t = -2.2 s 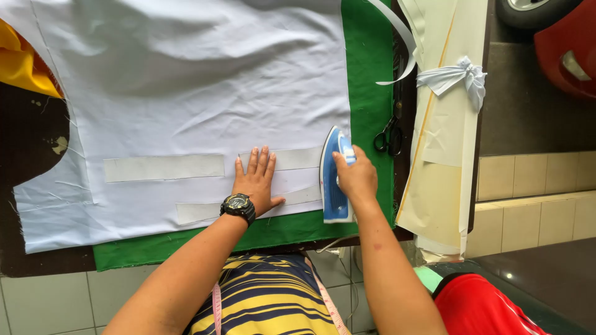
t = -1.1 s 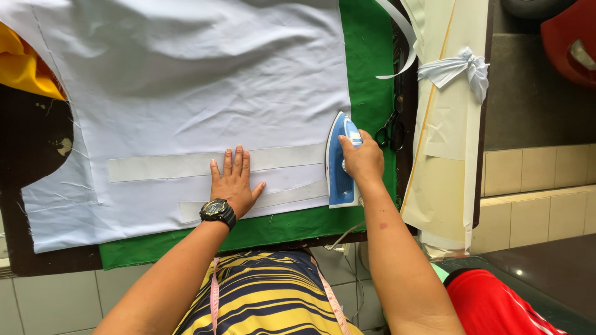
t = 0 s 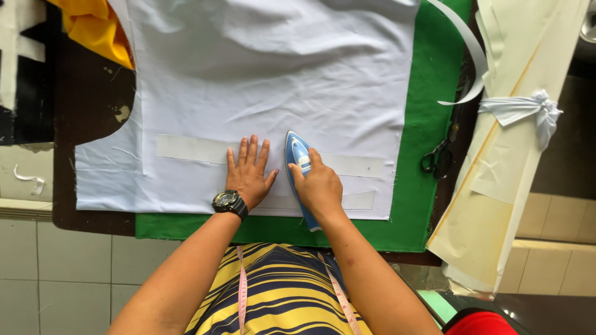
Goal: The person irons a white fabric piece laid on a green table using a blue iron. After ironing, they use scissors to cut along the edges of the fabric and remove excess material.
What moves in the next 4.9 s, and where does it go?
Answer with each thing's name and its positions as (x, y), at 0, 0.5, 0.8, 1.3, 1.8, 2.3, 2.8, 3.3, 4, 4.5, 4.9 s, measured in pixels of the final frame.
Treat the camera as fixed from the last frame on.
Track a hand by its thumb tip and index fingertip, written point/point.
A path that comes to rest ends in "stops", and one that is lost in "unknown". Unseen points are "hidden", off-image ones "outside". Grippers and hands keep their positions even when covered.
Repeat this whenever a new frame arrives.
blue and white iron: (304, 180) (302, 190) (299, 179) (300, 163) (303, 163) (304, 166) (303, 166) (301, 167) (322, 164) (303, 157) (297, 154)
left hand: (277, 171)/(267, 142) (270, 165)/(261, 140) (260, 172)/(252, 149) (109, 220)/(115, 248) (109, 224)/(136, 231) (116, 220)/(144, 229) (113, 220)/(140, 229) (103, 221)/(134, 226) stops
right hand: (292, 165)/(312, 153) (290, 179)/(310, 164) (287, 171)/(303, 150) (271, 169)/(280, 145) (281, 171)/(290, 146) (285, 167)/(296, 144) (286, 169)/(295, 146) (285, 169)/(295, 147) (312, 173)/(319, 149) (291, 165)/(297, 140) (284, 172)/(283, 149)

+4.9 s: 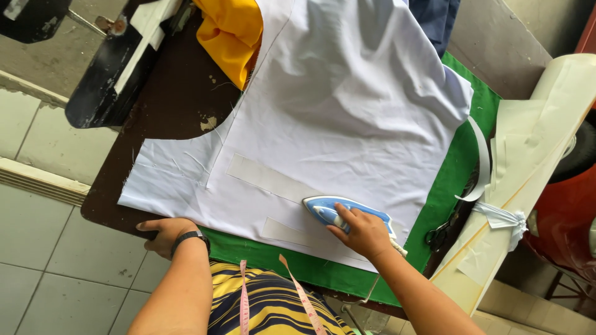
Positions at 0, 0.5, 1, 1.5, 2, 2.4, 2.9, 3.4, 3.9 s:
blue and white iron: (349, 216) (345, 217) (344, 216) (348, 220) (346, 221) (343, 223) (346, 221) (307, 204) (266, 187)
left hand: (139, 226)/(156, 236) (140, 226)/(156, 236) (140, 224)/(151, 238) (271, 198)/(273, 194) (273, 195)/(270, 201) (268, 210)/(268, 211) (183, 210)/(143, 210) (159, 217)/(129, 239) (158, 213)/(127, 236)
right hand: (332, 227)/(338, 207) (325, 225)/(333, 206) (325, 225)/(333, 205) (322, 227)/(332, 207) (320, 227)/(331, 210) (318, 229)/(328, 211) (321, 227)/(330, 210) (278, 209)/(291, 191) (229, 191)/(247, 176)

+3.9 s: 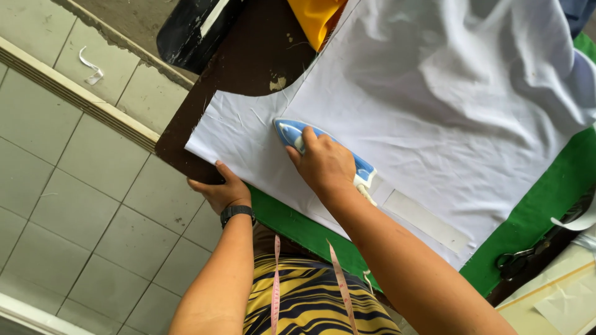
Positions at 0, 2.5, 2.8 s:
blue and white iron: (326, 154) (302, 131) (298, 125)
right hand: (287, 151)/(308, 139) (305, 114)/(332, 113) (303, 103)/(329, 103)

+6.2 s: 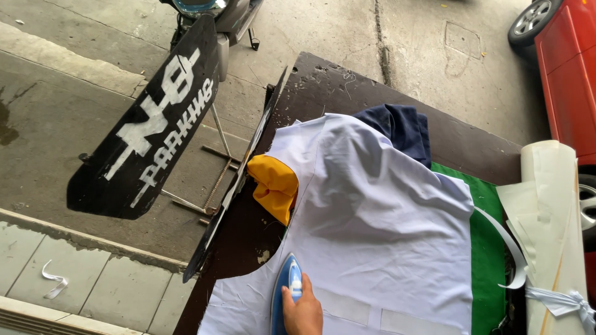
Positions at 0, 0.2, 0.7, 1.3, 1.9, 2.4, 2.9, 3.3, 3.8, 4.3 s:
blue and white iron: (288, 298) (286, 284) (291, 298) (291, 296) (289, 303) (293, 320) (302, 309) (329, 328) (351, 322) outside
right hand: (286, 286)/(305, 274) (286, 265)/(303, 254) (289, 286)/(307, 273) (288, 276)/(306, 261) (291, 284)/(307, 273) (292, 298)/(308, 284) (298, 290)/(313, 273) (328, 320)/(342, 300) (352, 299)/(364, 289) (347, 329)/(360, 315)

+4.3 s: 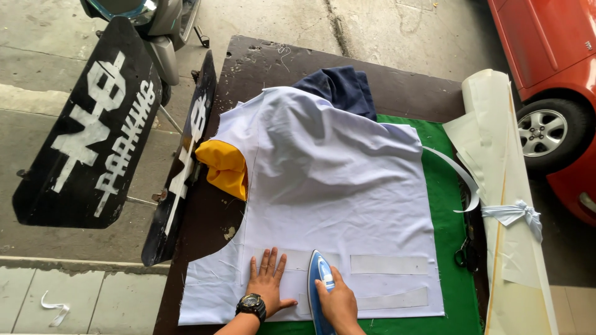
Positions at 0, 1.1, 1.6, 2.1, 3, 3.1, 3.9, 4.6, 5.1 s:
blue and white iron: (323, 294) (324, 294) (333, 297) (330, 277) (328, 277) (329, 282) (329, 296) (330, 296) (328, 283)
left hand: (297, 302)/(284, 255) (289, 293)/(277, 254) (311, 306)/(307, 260) (307, 304)/(304, 260) (307, 302)/(302, 259) stops
right hand: (319, 280)/(333, 267) (319, 275)/(332, 263) (327, 278)/(340, 264) (326, 257)/(340, 247) (322, 256)/(336, 245) (323, 261)/(337, 249) (323, 276)/(337, 264) (324, 278)/(337, 265) (324, 263)/(337, 251)

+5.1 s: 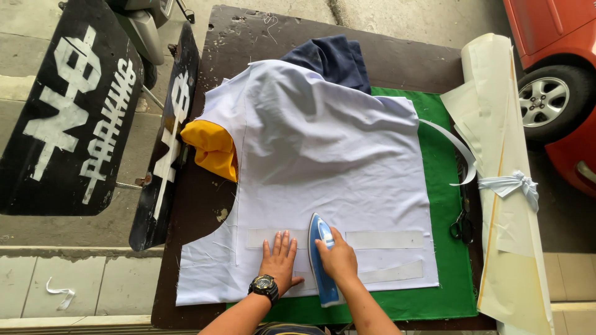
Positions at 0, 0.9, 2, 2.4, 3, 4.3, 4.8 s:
blue and white iron: (324, 261) (327, 265) (321, 265) (328, 276) (336, 280) (360, 253) (359, 252)
left hand: (303, 280)/(295, 239) (303, 278)/(295, 238) (301, 277)/(291, 237) (301, 276)/(292, 237) (301, 276)/(292, 238) (327, 276)/(312, 240) (326, 271)/(309, 238)
right hand: (319, 242)/(332, 230) (320, 247)/(333, 234) (314, 246)/(327, 233) (319, 259)/(332, 244) (327, 266)/(337, 249) (355, 240)/(362, 224) (355, 236)/(362, 222)

